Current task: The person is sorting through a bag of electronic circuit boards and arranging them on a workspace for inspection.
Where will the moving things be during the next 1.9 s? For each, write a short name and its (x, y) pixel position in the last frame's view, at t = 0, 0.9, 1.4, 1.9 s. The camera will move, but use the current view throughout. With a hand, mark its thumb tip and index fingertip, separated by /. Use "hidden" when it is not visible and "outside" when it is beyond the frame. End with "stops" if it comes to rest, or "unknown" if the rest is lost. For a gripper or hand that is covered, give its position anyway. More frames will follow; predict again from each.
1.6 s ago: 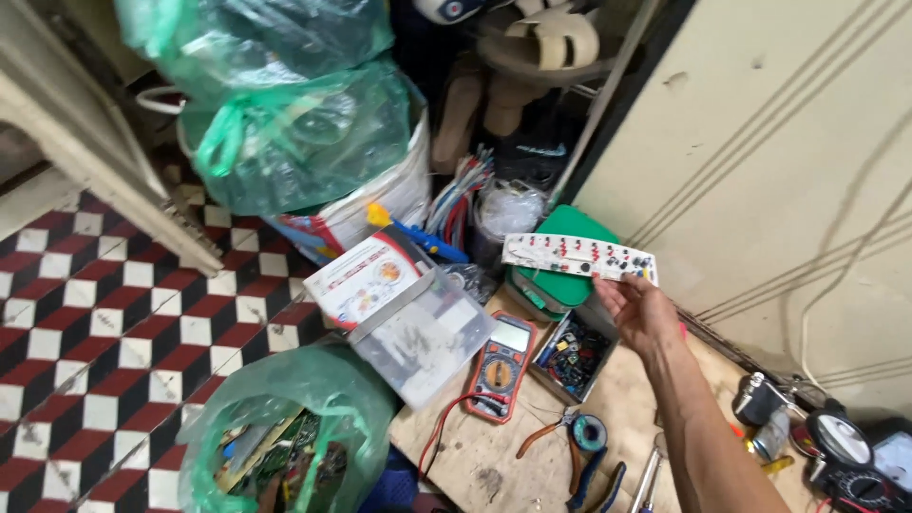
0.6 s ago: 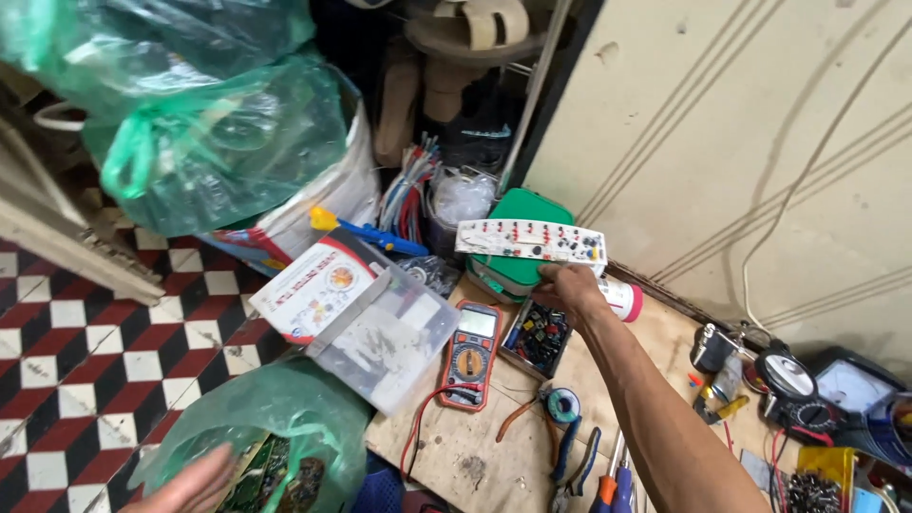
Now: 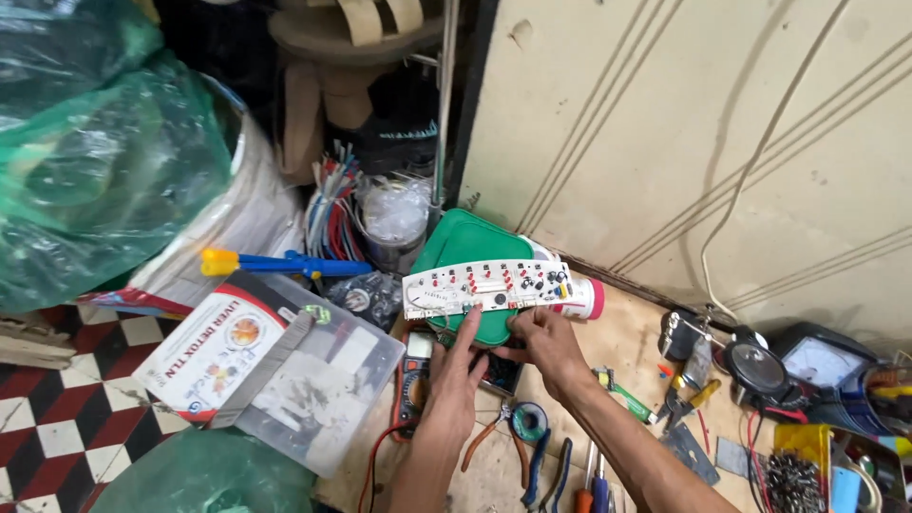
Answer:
white curved circuit board with red LEDs: (487, 288) (438, 498) outside outside
plastic container with green lid: (470, 278) (418, 474) (374, 494) outside
orange-handled wire cutters: (497, 435) (497, 435) (497, 435) (597, 442)
blue-handled pliers: (547, 476) (547, 476) (612, 491) (668, 509)
blue solder spool: (529, 422) (529, 422) (529, 422) (658, 463)
purple-handled screwdriver: (600, 490) (600, 490) outside outside
left hand: (477, 317)/(442, 333) outside unknown
right hand: (509, 323)/(523, 331) outside/(529, 488) outside/(580, 501) outside/(629, 508)

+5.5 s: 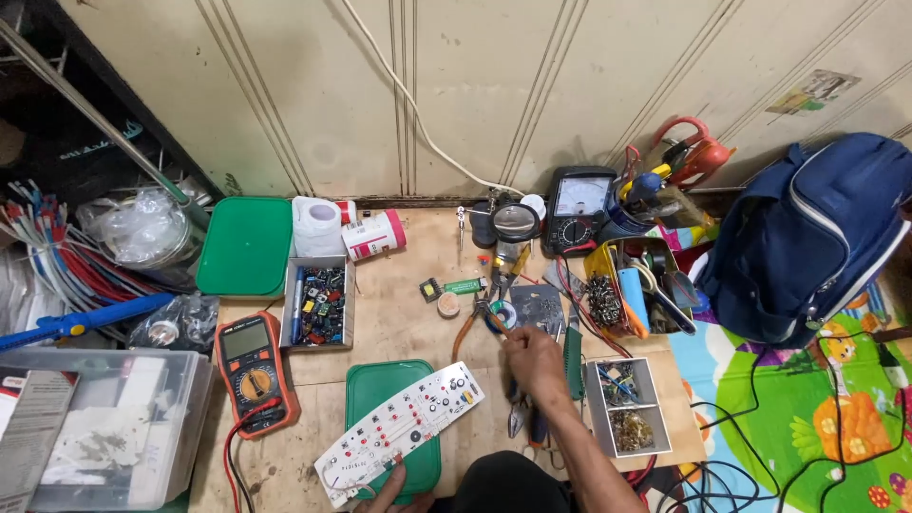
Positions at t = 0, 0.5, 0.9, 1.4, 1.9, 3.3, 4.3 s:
white curved circuit board with red LEDs: (399, 430) (435, 401) (435, 393) (435, 393) (430, 394) (298, 331) (298, 331)
plastic container with green lid: (392, 425) (427, 394) (419, 379) stops
orange-handled wire cutters: (477, 321) (598, 410) (598, 406) (598, 406) (598, 406) hidden hidden
left hand: (406, 470)/(396, 471) (446, 432)/(440, 439) (448, 490)/(434, 509) (347, 431)/(336, 429) (347, 429)/(361, 420) outside outside
right hand: (513, 346)/(502, 351) (604, 415)/(617, 400) (506, 405)/(521, 382) (507, 396)/(527, 388) (509, 370)/(512, 357) (378, 354)/(367, 333) outside

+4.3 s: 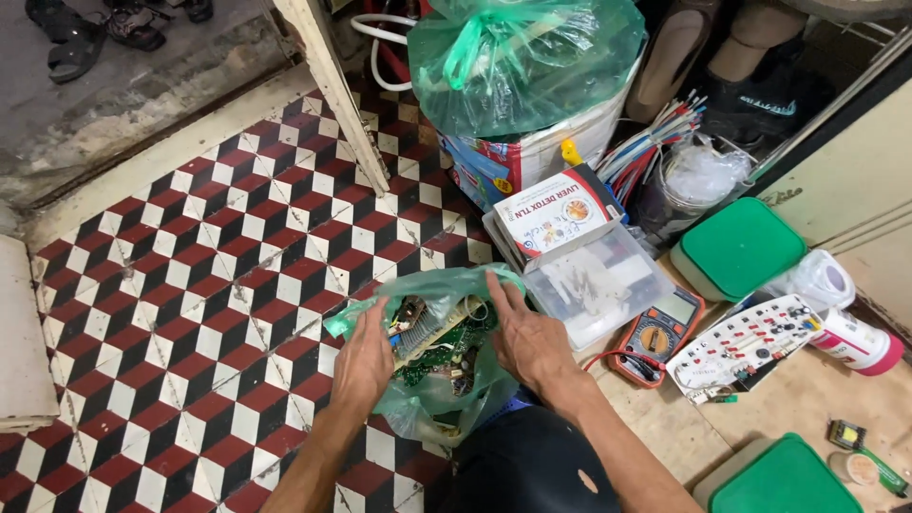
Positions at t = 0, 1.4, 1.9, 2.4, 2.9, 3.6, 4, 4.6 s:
open green plastic bag of circuit boards: (435, 349) (444, 355) (450, 350) (433, 343) (440, 347) (455, 359) (449, 355) (444, 349)
brown circuit board with heatsink: (420, 325) hidden (428, 344) (410, 333) (424, 359) (442, 343) (423, 341) (420, 342)
left hand: (380, 339)/(388, 297) (416, 329)/(413, 332) (417, 345)/(416, 314) (370, 332)/(388, 317) (379, 331)/(350, 287) (389, 321)/(391, 304) (387, 313)/(393, 296) (369, 302)/(374, 283)
right hand: (502, 343)/(490, 272) (470, 356)/(472, 326) (440, 333)/(432, 339) (444, 318)/(426, 336) (466, 349)/(455, 377) (487, 326)/(474, 353) (451, 314)/(443, 327) (471, 329)/(472, 333)

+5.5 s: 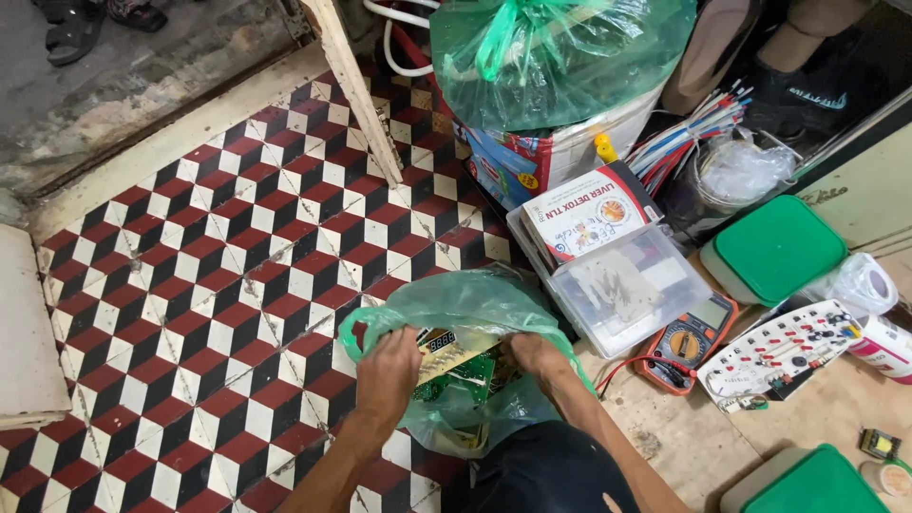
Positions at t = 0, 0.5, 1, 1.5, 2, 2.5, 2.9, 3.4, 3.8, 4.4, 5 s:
open green plastic bag of circuit boards: (459, 359) (467, 337) stops
long yellow display circuit board: (456, 351) (481, 382) (471, 371) (562, 404) (631, 411) outside outside outside stops
green and white power board with heatsink and blue capacitor: hidden hidden hidden (452, 369) (447, 395) (809, 390) (826, 467) (849, 470) outside outside (877, 498)
left hand: (406, 342)/(414, 339) (403, 329)/(411, 331) (403, 325)/(422, 306) (386, 372)/(412, 355) (399, 386)/(405, 359) (751, 328)/(779, 269) (776, 421)/(771, 390) (797, 440)/(776, 410) (874, 476)/(838, 439) outside/(843, 479) (856, 467)/(792, 403)
right hand: (512, 346)/(501, 352) (530, 407)/(547, 415) (515, 378)/(512, 354) (678, 389)/(645, 369) (750, 317)/(714, 319) outside outside outside outside outside outside

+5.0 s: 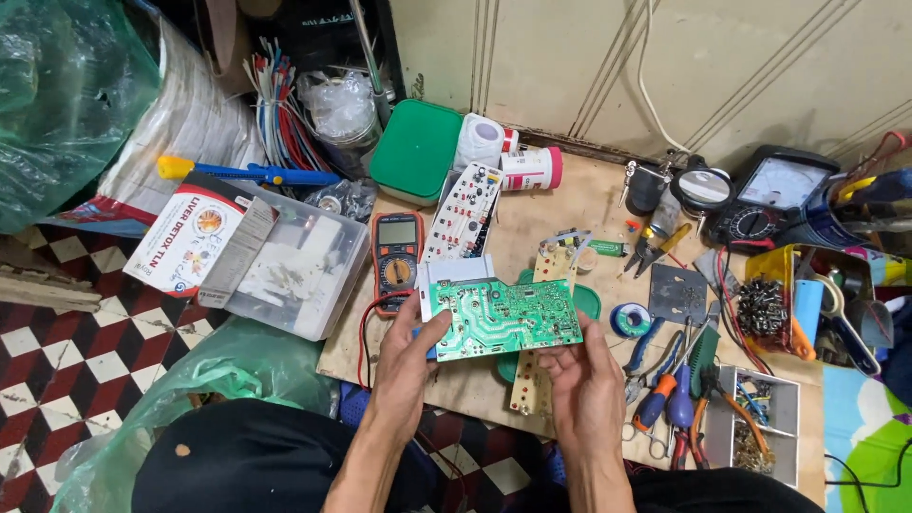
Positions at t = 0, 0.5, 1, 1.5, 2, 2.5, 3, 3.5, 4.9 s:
green and white power board with heatsink and blue capacitor: (502, 313) (479, 315) (483, 313) (486, 311) (481, 311) (463, 312) (436, 329) (426, 323) (549, 318)
left hand: (444, 314)/(428, 284) (422, 306)/(425, 282) (377, 305)/(404, 277) (387, 304)/(414, 278) (453, 316)/(439, 295) (463, 316)/(435, 280) (432, 328)/(419, 295) (427, 329)/(414, 316) (551, 316)/(553, 283)
right hand: (594, 326)/(569, 307) (551, 347)/(551, 334) (554, 360)/(556, 349) (558, 361)/(562, 352) (545, 369)/(546, 359) (534, 371)/(523, 368) (521, 337)/(518, 316) (527, 338)/(527, 336) (598, 315)/(613, 302)

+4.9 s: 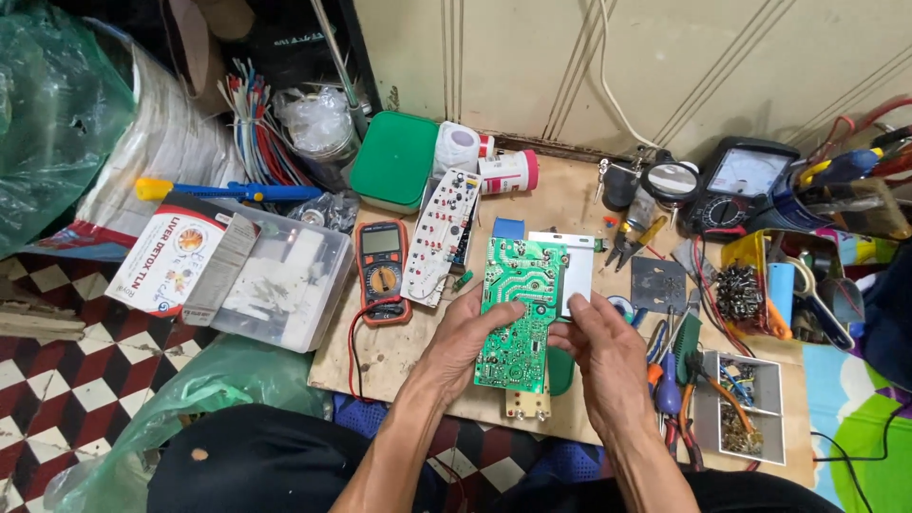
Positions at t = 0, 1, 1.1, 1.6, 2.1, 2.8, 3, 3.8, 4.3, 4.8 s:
long yellow display circuit board: (527, 403) (527, 403) (527, 403) (527, 403) (527, 403) (527, 403) (527, 403) (527, 403) (525, 330) (526, 331)
green and white power board with heatsink and blue capacitor: (527, 309) (526, 320) (525, 321) (515, 323) (558, 292) (576, 319) (588, 324) (598, 338) (628, 355) (623, 350)
left hand: (526, 305)/(528, 275) (518, 331)/(529, 298) (519, 330)/(525, 295) (511, 320)/(514, 287) (532, 331)/(540, 268) (487, 317)/(501, 311) (503, 329)/(510, 315) (513, 327)/(515, 318) (518, 277)/(502, 275) (505, 324)/(485, 321)
right hand: (573, 302)/(589, 291) (545, 321)/(555, 296) (544, 323)/(554, 299) (553, 314)/(548, 298) (611, 316)/(554, 274) (643, 318)/(609, 302) (658, 325)/(617, 306) (648, 345)/(633, 347) (691, 355)/(671, 326) (681, 351)/(665, 325)

